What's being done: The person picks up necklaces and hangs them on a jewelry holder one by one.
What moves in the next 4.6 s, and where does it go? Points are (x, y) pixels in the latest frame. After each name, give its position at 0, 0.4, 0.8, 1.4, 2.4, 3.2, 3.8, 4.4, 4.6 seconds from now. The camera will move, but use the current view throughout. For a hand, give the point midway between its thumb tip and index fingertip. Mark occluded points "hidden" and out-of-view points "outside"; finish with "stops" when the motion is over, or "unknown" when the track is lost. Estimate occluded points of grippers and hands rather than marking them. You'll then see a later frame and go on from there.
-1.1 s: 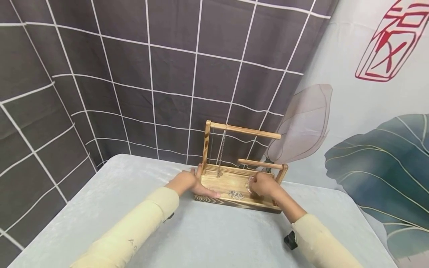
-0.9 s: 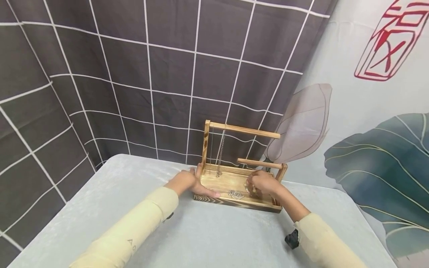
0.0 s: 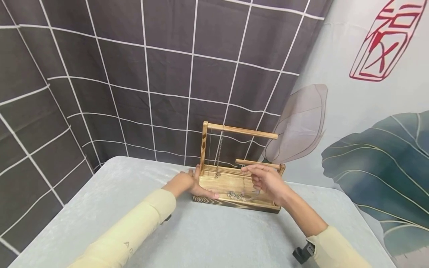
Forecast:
colorful beaded necklace: (252, 191) (260, 183) (265, 170) (279, 152) (289, 130) (272, 147) (250, 150) (232, 154) (230, 157)
right hand: (248, 170) (258, 154) (264, 140) (282, 115) (302, 83) (277, 113) (254, 120) (235, 127) (234, 131)

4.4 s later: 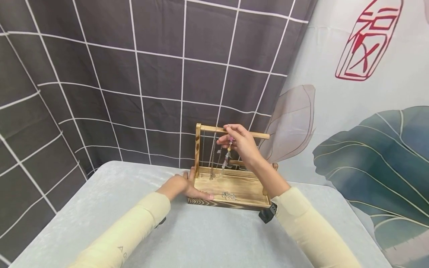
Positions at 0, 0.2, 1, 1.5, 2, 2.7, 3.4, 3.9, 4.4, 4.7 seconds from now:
right hand: (228, 128) (227, 132) (230, 142) (232, 150) (228, 164) (227, 181) (233, 198) (236, 193) (237, 183) (236, 183)

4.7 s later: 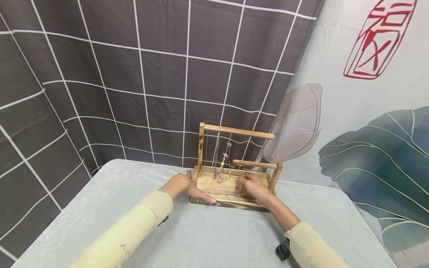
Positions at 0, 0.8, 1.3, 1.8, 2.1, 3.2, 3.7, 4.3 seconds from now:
silver chain necklace: (235, 193) (234, 196) (234, 195) (237, 195) (237, 193) (236, 188) (239, 184) (242, 183)
right hand: (239, 183) (241, 195) (240, 191) (240, 188) (240, 183) (242, 179) (239, 181) (244, 168)

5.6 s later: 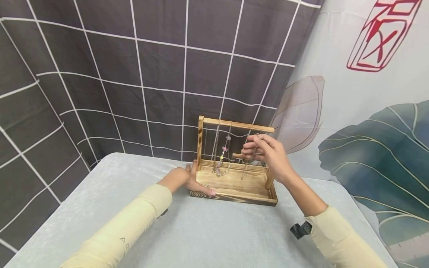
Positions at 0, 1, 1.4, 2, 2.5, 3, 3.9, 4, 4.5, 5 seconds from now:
silver chain necklace: (248, 161) (263, 148) (270, 140) (271, 134) (268, 142) (263, 143) (247, 146) (246, 146) (237, 147) (234, 144)
right hand: (253, 138) (271, 121) (278, 113) (282, 107) (279, 116) (273, 117) (252, 137) (249, 138) (238, 141) (233, 145)

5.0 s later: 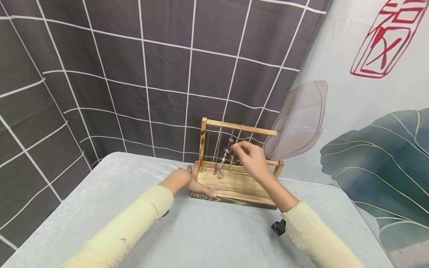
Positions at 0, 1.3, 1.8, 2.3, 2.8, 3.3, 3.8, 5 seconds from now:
thin necklace with small pendant: hidden hidden hidden hidden (207, 188) (209, 189) (211, 190) (231, 187)
right hand: (235, 147) (249, 152) (249, 153) (245, 158) (226, 174) (207, 189) (214, 190) (253, 187)

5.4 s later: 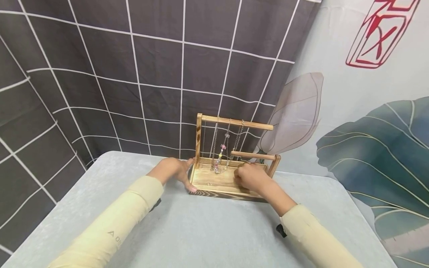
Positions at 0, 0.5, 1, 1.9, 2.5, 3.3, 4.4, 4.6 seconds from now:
thin necklace with small pendant: (226, 183) (224, 183) (225, 183) (226, 182) (231, 182) (245, 181) (250, 169) (250, 167)
left hand: (197, 174) (196, 174) (196, 174) (196, 174) (200, 173) (206, 175) stops
right hand: (243, 181) (240, 182) (238, 179) (239, 175) (240, 171) (247, 167) (254, 141) (254, 139)

